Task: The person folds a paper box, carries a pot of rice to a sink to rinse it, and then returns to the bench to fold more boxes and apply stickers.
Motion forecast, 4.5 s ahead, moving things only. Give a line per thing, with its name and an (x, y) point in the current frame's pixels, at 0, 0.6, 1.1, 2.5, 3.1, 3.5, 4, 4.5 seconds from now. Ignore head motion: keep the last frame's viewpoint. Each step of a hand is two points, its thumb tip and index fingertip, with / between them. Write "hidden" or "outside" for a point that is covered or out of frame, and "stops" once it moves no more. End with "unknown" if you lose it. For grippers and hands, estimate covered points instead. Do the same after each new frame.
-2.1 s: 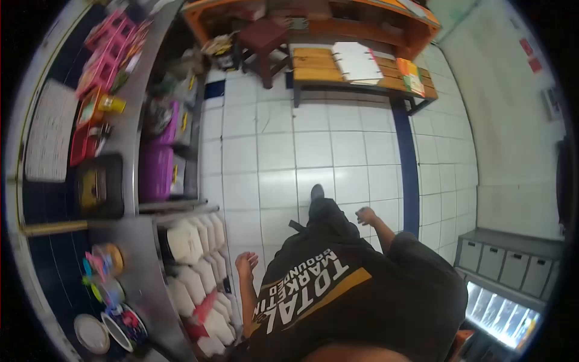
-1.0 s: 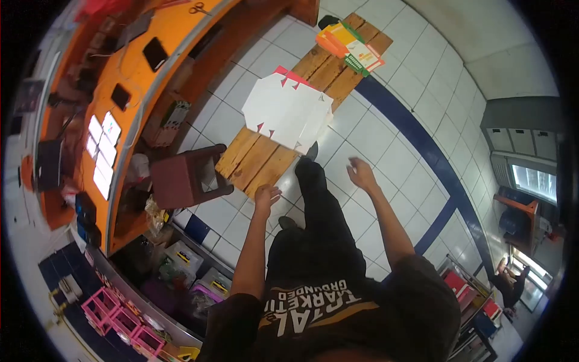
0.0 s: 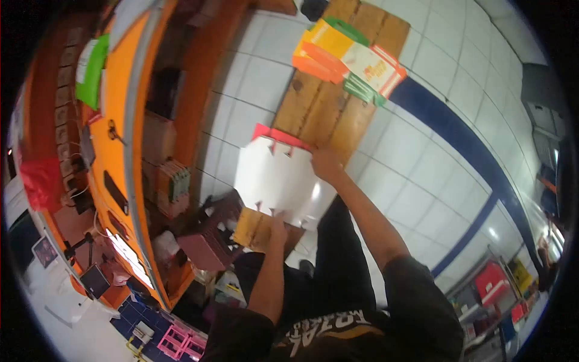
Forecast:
white box blanks with yellow, orange and green print: (284, 181) (282, 193) (290, 217) hidden hidden hidden hidden hidden
stack of white and red box blanks: (284, 178) (281, 191) (290, 216) hidden hidden hidden hidden hidden
left hand: (288, 227)/(284, 212) (284, 229)/(283, 228) (337, 280)/(337, 279) (477, 314)/(475, 309) (456, 339)/(460, 335) outside outside outside
right hand: (314, 159)/(312, 149) (401, 257)/(400, 257) (422, 264)/(422, 262) (437, 346)/(435, 341) (423, 338)/(420, 337) outside outside outside

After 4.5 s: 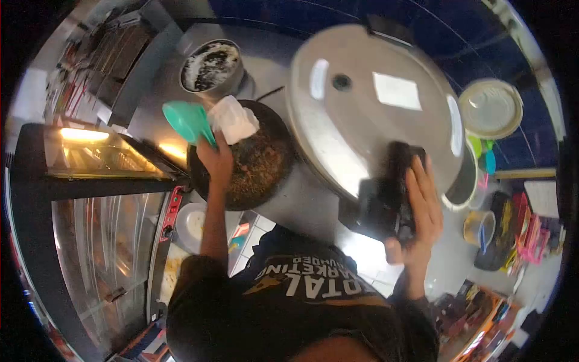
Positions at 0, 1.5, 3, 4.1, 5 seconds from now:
teal plastic scoop: (189, 122) (183, 309) outside (77, 247) (73, 142)
metal pot with rice residue: (212, 69) (250, 250) (169, 353) (100, 242) (96, 138)
left hand: (218, 130)/(210, 132) (218, 312)/(197, 307) outside (83, 255)/(83, 250) (76, 145)/(76, 145)
right hand: (385, 233)/(410, 170) (284, 303)/(293, 269) (163, 352)/(162, 346) (99, 264)/(105, 264) (86, 137)/(92, 139)

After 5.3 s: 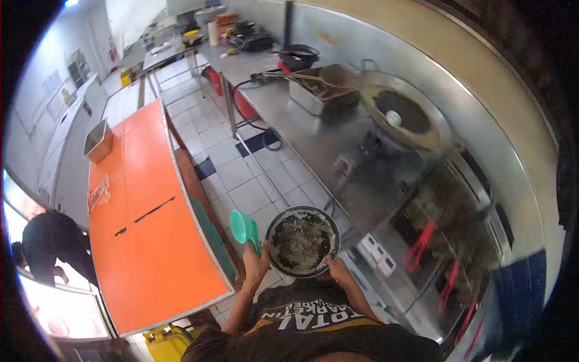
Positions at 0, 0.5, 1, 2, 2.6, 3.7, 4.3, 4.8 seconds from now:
teal plastic scoop: (244, 229) (234, 145) (207, 91) (155, 70) (118, 78) (123, 61) (134, 42) (135, 37)
metal pot with rice residue: (301, 242) (234, 161) (206, 103) (153, 72) (117, 78) (121, 62) (133, 43) (134, 38)
left hand: (268, 246)/(256, 240) (236, 163)/(230, 159) (205, 100)/(203, 98) (138, 73)/(139, 73) (119, 79)/(118, 80) (109, 70)/(109, 70) (121, 54)/(120, 55) (121, 55)/(121, 57)
right hand: (328, 260)/(330, 262) (256, 160)/(261, 167) (221, 102)/(223, 108) (161, 66)/(163, 69) (123, 71)/(124, 73) (124, 59)/(124, 62) (135, 42)/(135, 44) (136, 37)/(137, 39)

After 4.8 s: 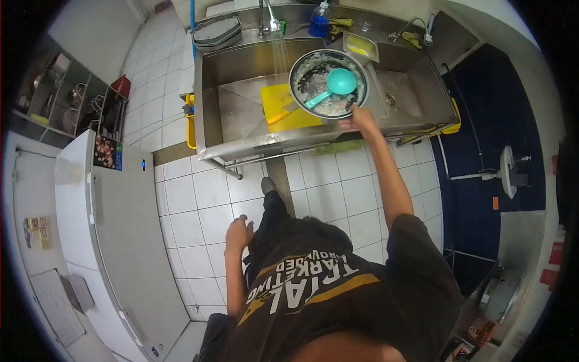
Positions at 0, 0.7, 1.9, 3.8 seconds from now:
teal plastic scoop: (337, 85) (289, 118) (283, 107) hidden
metal pot with rice residue: (328, 84) (291, 123) (285, 110) hidden
left hand: (251, 223)/(245, 220) (264, 186)/(258, 187) (305, 229)/(299, 233) unknown
right hand: (350, 103)/(345, 109) (311, 126)/(309, 131) (289, 114)/(287, 116) outside

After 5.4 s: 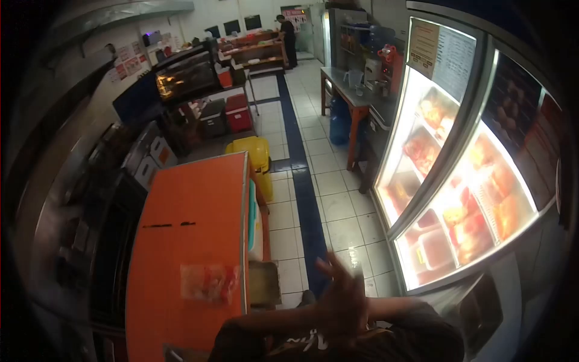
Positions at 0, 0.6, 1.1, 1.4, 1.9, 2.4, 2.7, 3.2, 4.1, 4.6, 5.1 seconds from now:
left hand: (350, 277)/(351, 258) (324, 139)/(330, 144) (297, 86)/(302, 90) (296, 71)/(299, 75) (282, 58)/(284, 61) (275, 50)/(276, 52) (267, 47)/(267, 49) (257, 45)/(257, 47) (244, 58)/(244, 58) (249, 64)/(249, 64) (250, 61)/(250, 62)
right hand: (349, 286)/(340, 257) (296, 117)/(291, 117) (270, 76)/(266, 79) (269, 64)/(266, 66) (261, 56)/(259, 57) (256, 49)/(254, 49) (250, 46)/(249, 47) (243, 45)/(242, 45) (253, 58)/(254, 59) (258, 60)/(260, 59) (258, 61)/(260, 61)

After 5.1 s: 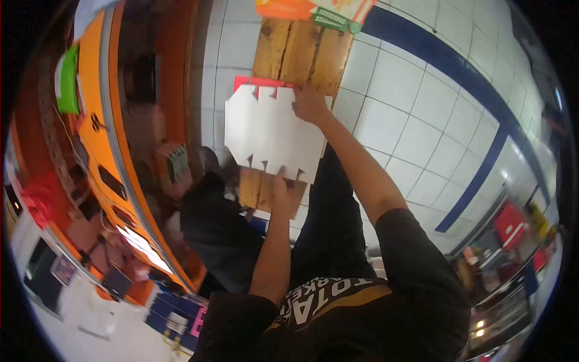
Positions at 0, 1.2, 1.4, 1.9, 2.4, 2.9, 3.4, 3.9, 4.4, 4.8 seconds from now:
white box blanks with yellow, orange and green print: (274, 132) (276, 117) (275, 119) (276, 121) (278, 124) (274, 130) (277, 127) (282, 95) (278, 143) (278, 151)
stack of white and red box blanks: (274, 129) (277, 118) stops
left hand: (282, 166)/(287, 164) (246, 127)/(241, 120) (247, 130)/(239, 122) (246, 126)/(241, 121) (243, 115)/(248, 107) (241, 118)/(247, 115) (235, 135)/(249, 126) (252, 99)/(255, 89) (237, 136)/(247, 129) (253, 153)/(257, 149)
right hand: (296, 105)/(298, 92) (313, 127)/(323, 125) (309, 139)/(320, 139) (308, 138)/(321, 141) (320, 137)/(325, 133) (313, 149)/(305, 137) (313, 149)/(305, 134) (313, 113)/(319, 107) (301, 160)/(303, 155) (296, 154)/(300, 151)

